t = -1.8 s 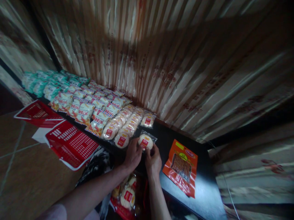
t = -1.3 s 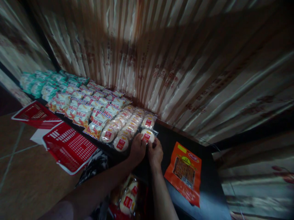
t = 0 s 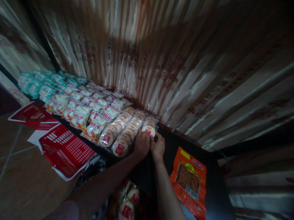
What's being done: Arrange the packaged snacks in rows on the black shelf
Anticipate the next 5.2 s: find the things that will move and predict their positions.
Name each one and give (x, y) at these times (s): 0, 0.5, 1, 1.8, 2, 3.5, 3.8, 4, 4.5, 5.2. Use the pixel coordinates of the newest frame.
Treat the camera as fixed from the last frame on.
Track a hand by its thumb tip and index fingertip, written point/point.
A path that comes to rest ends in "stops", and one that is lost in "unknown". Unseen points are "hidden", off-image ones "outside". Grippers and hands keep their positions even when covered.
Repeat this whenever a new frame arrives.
round rice cracker packet with red label: (127, 211) (127, 211) (127, 211) (127, 211) (127, 211) hidden hidden hidden (131, 194) (124, 204)
left hand: (147, 136)/(147, 132) (148, 139)/(148, 133) (147, 141)/(149, 134) (147, 144)/(150, 134) (147, 144)/(149, 135) (120, 199)/(123, 187) (126, 189)/(128, 184) (126, 189)/(130, 183) unknown
right hand: (152, 136)/(154, 133) (152, 135)/(154, 133) (151, 135)/(153, 133) (152, 133)/(155, 130) (152, 133)/(155, 130) (129, 202)/(128, 193) (127, 198)/(125, 187) (127, 197)/(125, 187) (128, 195)/(125, 185) (128, 197)/(125, 189)

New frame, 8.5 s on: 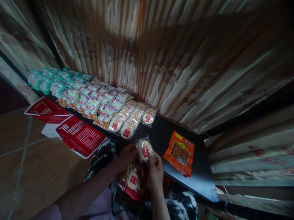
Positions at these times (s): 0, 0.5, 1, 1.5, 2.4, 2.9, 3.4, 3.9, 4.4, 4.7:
round rice cracker packet with red label: (145, 150) (146, 143) (145, 138) (149, 130) (149, 123) stops
left hand: (138, 150)/(139, 150) (139, 142)/(140, 138) (144, 137)/(145, 134) (145, 134)/(145, 126) (149, 129)/(148, 124) (147, 132)/(149, 127) (148, 133)/(150, 126) (145, 132)/(149, 125) stops
right hand: (150, 154)/(152, 152) (150, 148)/(152, 145) (149, 146)/(150, 144) (151, 134)/(153, 133) (151, 128)/(152, 127) (150, 127)/(152, 126) (155, 123)/(154, 121) (159, 118)/(157, 118) (158, 116)/(156, 116) (160, 118)/(158, 117)

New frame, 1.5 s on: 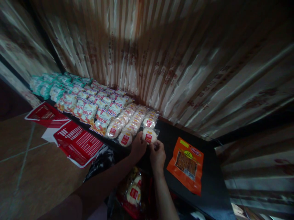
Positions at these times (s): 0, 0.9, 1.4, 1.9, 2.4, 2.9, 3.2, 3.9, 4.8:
round rice cracker packet with red label: (149, 136) (149, 128) (148, 127) (148, 127) (148, 127) (148, 126) (148, 127) (146, 128) (146, 128)
round rice cracker packet with red label: (134, 194) (134, 194) (134, 194) (134, 194) (134, 194) (134, 194) (134, 194) (134, 194) (135, 181)
left hand: (145, 141)/(145, 132) (149, 136)/(149, 130) (148, 139)/(149, 133) (149, 139)/(150, 132) (146, 139)/(150, 131) (145, 140)/(150, 131) (146, 140)/(150, 132) (144, 169)/(149, 161) (125, 196)/(127, 191)
right hand: (152, 142)/(154, 141) (152, 134)/(154, 133) (151, 133)/(153, 132) (156, 129)/(155, 126) (160, 124)/(159, 123) (160, 121)/(158, 120) (161, 123)/(160, 122) (150, 161)/(148, 152) unknown

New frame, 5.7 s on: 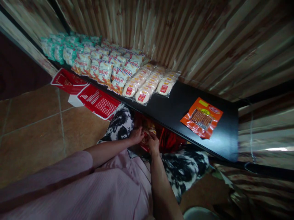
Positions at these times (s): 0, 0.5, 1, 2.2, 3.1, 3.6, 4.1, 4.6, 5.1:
round rice cracker packet with red label: (147, 134) (147, 133) (147, 134) (155, 121) (164, 112) (165, 106) (164, 105) (163, 102) (163, 101)
left hand: (143, 135)/(143, 130) (142, 130)/(144, 128) (145, 126)/(146, 127) (149, 119)/(148, 118) (156, 109)/(157, 108) (157, 109)/(159, 102) (158, 108)/(158, 99) (157, 109)/(158, 98) (158, 110)/(160, 100)

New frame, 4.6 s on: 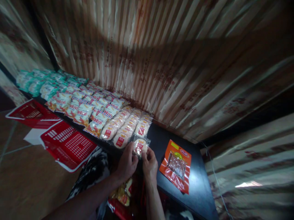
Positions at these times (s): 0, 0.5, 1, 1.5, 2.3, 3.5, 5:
round rice cracker packet with red label: (140, 147) (140, 145) (141, 142) (142, 138) (141, 136) (142, 134) (142, 133)
left hand: (135, 156)/(135, 143) (136, 157)/(138, 145) (137, 154)/(139, 142) (138, 153)/(142, 140) (138, 152)/(142, 139) (140, 151)/(143, 139) (141, 149)/(144, 138)
right hand: (145, 150)/(146, 148) (144, 148)/(145, 146) (145, 145)/(146, 142) (146, 141)/(147, 139) (146, 139)/(147, 137) (146, 138)/(149, 134) (146, 138)/(148, 134)

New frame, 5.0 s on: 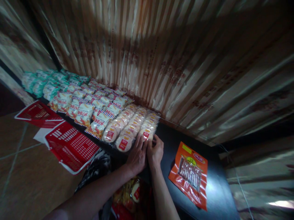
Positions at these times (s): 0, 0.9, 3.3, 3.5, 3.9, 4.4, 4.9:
round rice cracker packet with red label: hidden hidden (134, 193) (130, 196) (129, 203) (133, 202) (137, 191)
left hand: (145, 153)/(149, 140) (146, 163)/(148, 154) (131, 187)/(130, 183) (127, 187)/(128, 184) (127, 188)/(129, 189) (128, 188)/(131, 188) (131, 187)/(131, 182)
right hand: (151, 140)/(154, 135) (150, 154)/(150, 148) (139, 192)/(137, 187) (137, 194)/(135, 192) (136, 204)/(135, 202) (137, 212)/(136, 198) (134, 213)/(138, 189)

